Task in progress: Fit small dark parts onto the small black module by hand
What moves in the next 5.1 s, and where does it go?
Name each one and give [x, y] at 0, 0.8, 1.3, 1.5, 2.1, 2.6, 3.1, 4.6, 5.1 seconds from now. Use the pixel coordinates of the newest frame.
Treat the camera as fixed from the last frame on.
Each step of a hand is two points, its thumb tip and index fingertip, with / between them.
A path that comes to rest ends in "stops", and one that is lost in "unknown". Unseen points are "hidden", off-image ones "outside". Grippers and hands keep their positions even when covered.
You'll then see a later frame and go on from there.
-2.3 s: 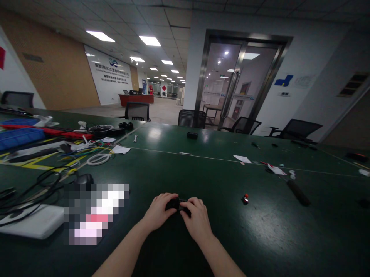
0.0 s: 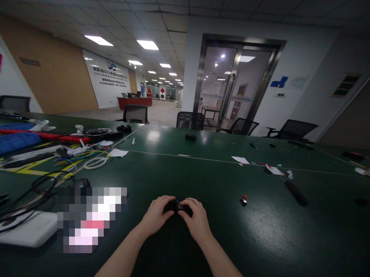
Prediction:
small dark part with metal edge: [180, 206] [195, 198] [204, 194] [205, 194] [206, 193] [205, 193] [179, 207] stops
right hand: [182, 212]/[180, 205] [195, 202]/[195, 194] [203, 197]/[204, 190] [205, 197]/[206, 190] [208, 196]/[208, 189] [206, 197]/[207, 190] [181, 212]/[177, 204] [184, 214]/[182, 200] [184, 215]/[182, 202]

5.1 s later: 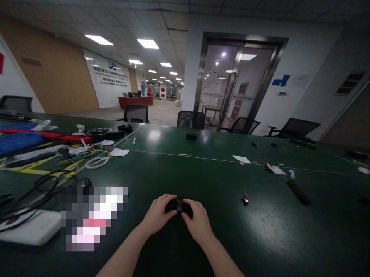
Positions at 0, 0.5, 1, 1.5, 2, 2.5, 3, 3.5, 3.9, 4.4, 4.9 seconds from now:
small dark part with metal edge: [179, 206] [179, 208] [179, 207] [179, 208] [181, 206] [185, 203] [195, 199] [199, 195] [203, 195] stops
right hand: [185, 215]/[183, 201] [185, 214]/[180, 207] [183, 215]/[180, 205] [182, 214]/[179, 207] [183, 211]/[180, 206] [188, 208]/[184, 202] [196, 203]/[195, 194] [200, 200]/[200, 192] [203, 199]/[203, 192] stops

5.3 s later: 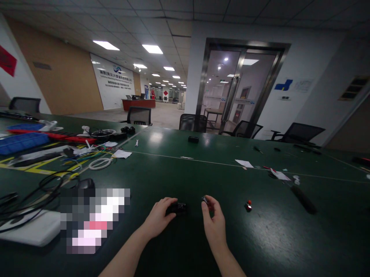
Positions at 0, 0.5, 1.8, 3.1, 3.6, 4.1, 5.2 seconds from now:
small dark part with metal edge: [205, 199] [190, 205] [182, 212] stops
right hand: [204, 203]/[205, 197] [191, 209]/[190, 202] [185, 218]/[180, 209] stops

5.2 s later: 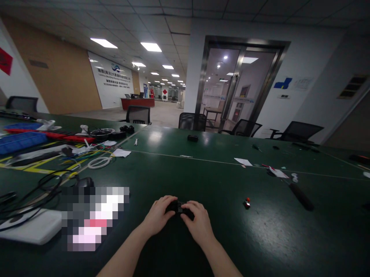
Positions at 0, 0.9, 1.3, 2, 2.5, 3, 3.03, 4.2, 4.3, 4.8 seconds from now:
small dark part with metal edge: [180, 209] [187, 205] [195, 201] [206, 197] [209, 197] [206, 198] [206, 198] [180, 209] stops
right hand: [185, 216]/[182, 207] [189, 210]/[187, 202] [196, 206]/[195, 199] [206, 199]/[207, 193] [209, 199]/[209, 194] [206, 201]/[206, 195] [205, 201]/[206, 195] [183, 214]/[178, 207] [183, 214]/[178, 208] [185, 215]/[182, 201]

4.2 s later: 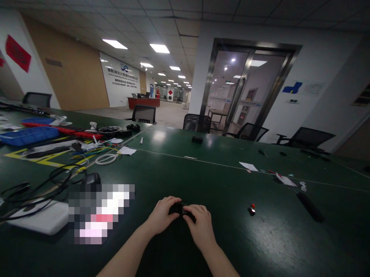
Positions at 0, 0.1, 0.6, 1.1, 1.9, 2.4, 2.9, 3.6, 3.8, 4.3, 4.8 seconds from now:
small dark part with metal edge: [184, 211] [184, 212] [184, 210] [184, 209] [184, 211] [185, 211] [194, 206] [205, 200] [207, 198] [211, 198] [212, 198]
right hand: [187, 216]/[183, 208] [187, 216]/[182, 209] [189, 217]/[186, 203] [190, 217]/[188, 204] [188, 218]/[185, 207] [188, 216]/[184, 210] [195, 210]/[193, 202] [206, 204]/[205, 197] [208, 203]/[208, 195] [212, 202]/[212, 193] [212, 202]/[213, 194]

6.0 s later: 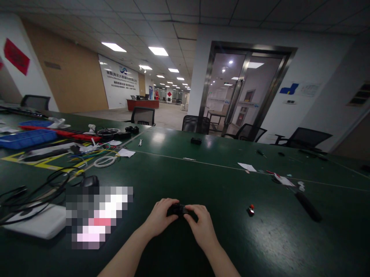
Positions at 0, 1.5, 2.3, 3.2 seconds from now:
right hand: [188, 216]/[185, 208] [204, 212]/[198, 204] [204, 213]/[197, 205] [187, 220]/[183, 213]

